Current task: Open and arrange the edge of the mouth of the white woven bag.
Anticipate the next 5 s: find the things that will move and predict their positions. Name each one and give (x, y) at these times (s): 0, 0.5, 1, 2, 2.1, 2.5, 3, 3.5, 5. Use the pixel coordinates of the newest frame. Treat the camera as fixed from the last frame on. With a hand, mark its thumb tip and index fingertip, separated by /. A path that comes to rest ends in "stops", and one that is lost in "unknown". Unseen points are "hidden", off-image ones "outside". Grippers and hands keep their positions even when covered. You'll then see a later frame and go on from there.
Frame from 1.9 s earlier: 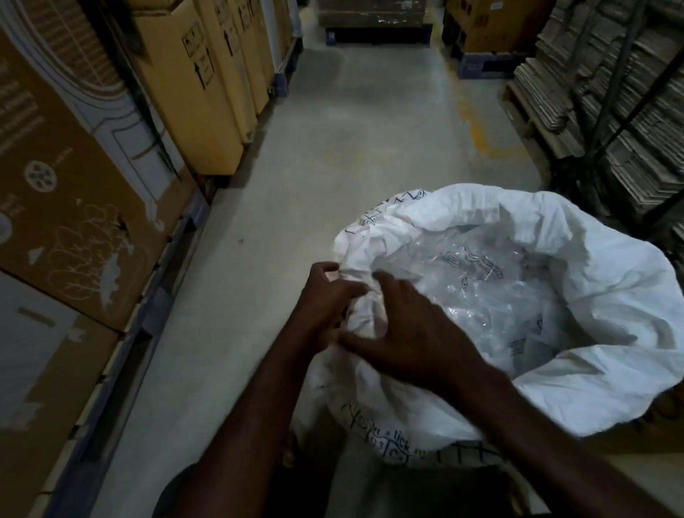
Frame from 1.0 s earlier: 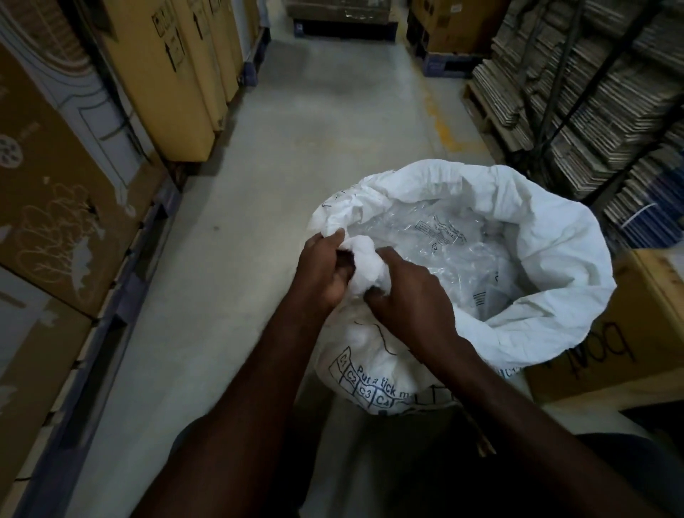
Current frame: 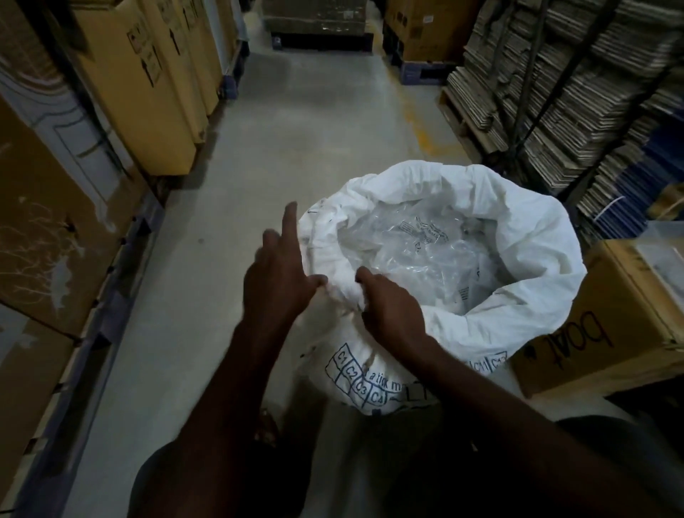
white woven bag: (436, 283) (427, 281) (425, 282) (424, 285) (422, 285) (423, 284) (424, 285) (426, 293) (422, 292)
left hand: (332, 281)/(295, 206) (326, 297)/(335, 284) (363, 336)/(379, 317) (409, 372)/(395, 341) (408, 371)/(400, 337) (398, 355)/(405, 341) (435, 362)/(454, 337) (501, 404)/(502, 383) (512, 252)/(502, 245)
right hand: (365, 303)/(359, 282) (390, 345)/(388, 292) (385, 339)/(378, 322) (437, 367)/(418, 319) (438, 376)/(415, 328) (488, 333)/(464, 303) (476, 341)/(483, 317) (486, 320)/(509, 287) (531, 286)/(545, 262)

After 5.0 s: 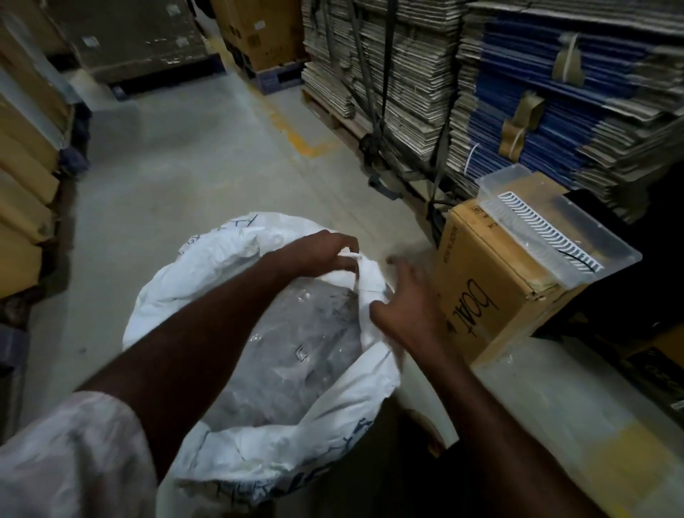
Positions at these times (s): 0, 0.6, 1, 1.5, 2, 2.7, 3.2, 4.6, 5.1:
white woven bag: (273, 355) (270, 346) (269, 351) (269, 347) (273, 343) (273, 330) (272, 337) (271, 333) (278, 332)
left hand: (359, 264)/(350, 258) (339, 282)/(351, 232) (323, 246)/(324, 230) (315, 237)/(318, 218) (266, 249)/(284, 225) (265, 240)/(264, 231) (236, 257)/(219, 229) (198, 263)/(190, 271) (128, 263)/(136, 267)
right hand: (373, 305)/(383, 269) (377, 284)/(371, 273) (369, 286)/(366, 269) (342, 276)/(326, 241) (332, 255)/(324, 252) (298, 231)/(293, 217) (296, 230)/(284, 227) (238, 245)/(232, 229) (185, 274)/(166, 266)

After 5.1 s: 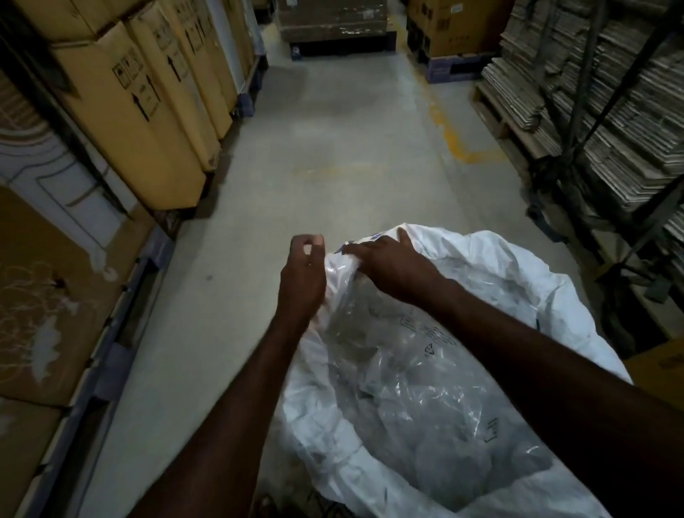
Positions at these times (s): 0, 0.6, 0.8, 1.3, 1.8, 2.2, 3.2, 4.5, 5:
white woven bag: (449, 379) (441, 382) (452, 382) (455, 390) (440, 397) (454, 396) (445, 404) (442, 406) (443, 410)
left hand: (321, 238)/(321, 243) (302, 344)/(293, 291) (298, 331)/(272, 300) (286, 331)/(288, 302) (330, 405)/(300, 340) (292, 393)/(297, 345) (305, 421)/(311, 422) (308, 508)/(332, 457) (360, 513)/(369, 464)
right hand: (360, 266)/(343, 250) (361, 284)/(335, 250) (375, 316)/(319, 292) (335, 296)/(305, 282) (324, 299)/(308, 289) (295, 423)/(313, 352) (332, 460)/(334, 407) outside/(415, 489) outside/(430, 513)

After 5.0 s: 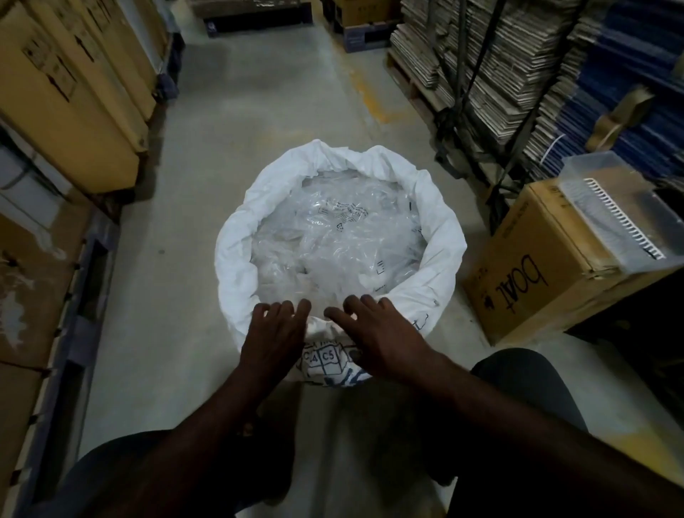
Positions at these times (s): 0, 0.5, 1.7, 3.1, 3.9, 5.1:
left hand: (294, 332)/(299, 308) (384, 346)/(370, 301) (392, 320)/(390, 273) (426, 251)/(431, 250) (433, 210)/(448, 209) (413, 172)/(414, 155)
right hand: (358, 353)/(333, 312) (390, 325)/(378, 308) (422, 290)/(418, 271) (465, 274)/(462, 272) (453, 239)/(463, 229) (418, 196)/(415, 181)

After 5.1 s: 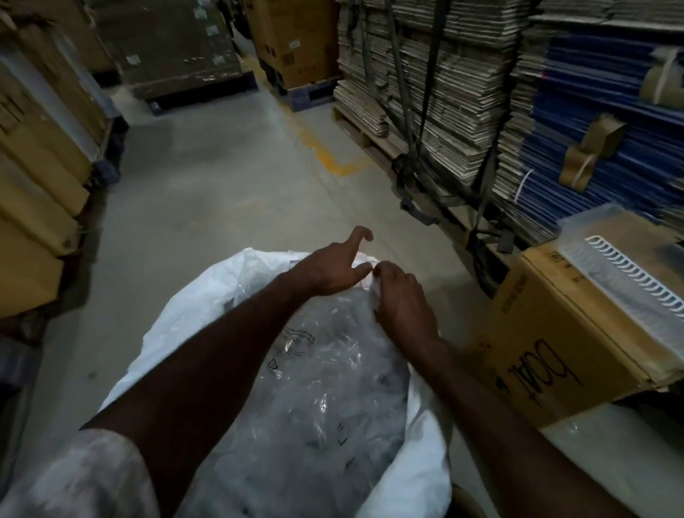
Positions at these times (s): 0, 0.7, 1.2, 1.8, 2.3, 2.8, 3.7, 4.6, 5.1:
white woven bag: (289, 395) (300, 390) (299, 392) (312, 403) (303, 405) (309, 397) (304, 403) (306, 414) (302, 415)
left hand: (373, 266)/(371, 242) (309, 259)/(324, 237) (257, 287)/(251, 254) (239, 271)/(247, 272) (220, 323)/(234, 309) (209, 287)/(221, 304) (216, 368)/(203, 341) (134, 378)/(117, 354) (160, 419)/(134, 378)
right hand: (387, 296)/(379, 275) (353, 295)/(340, 260) (345, 273)/(344, 259) (291, 292)/(253, 264) (265, 280)/(253, 274) (231, 293)/(217, 282) (200, 332)/(164, 329) (190, 342)/(157, 337) (192, 355)/(141, 333)

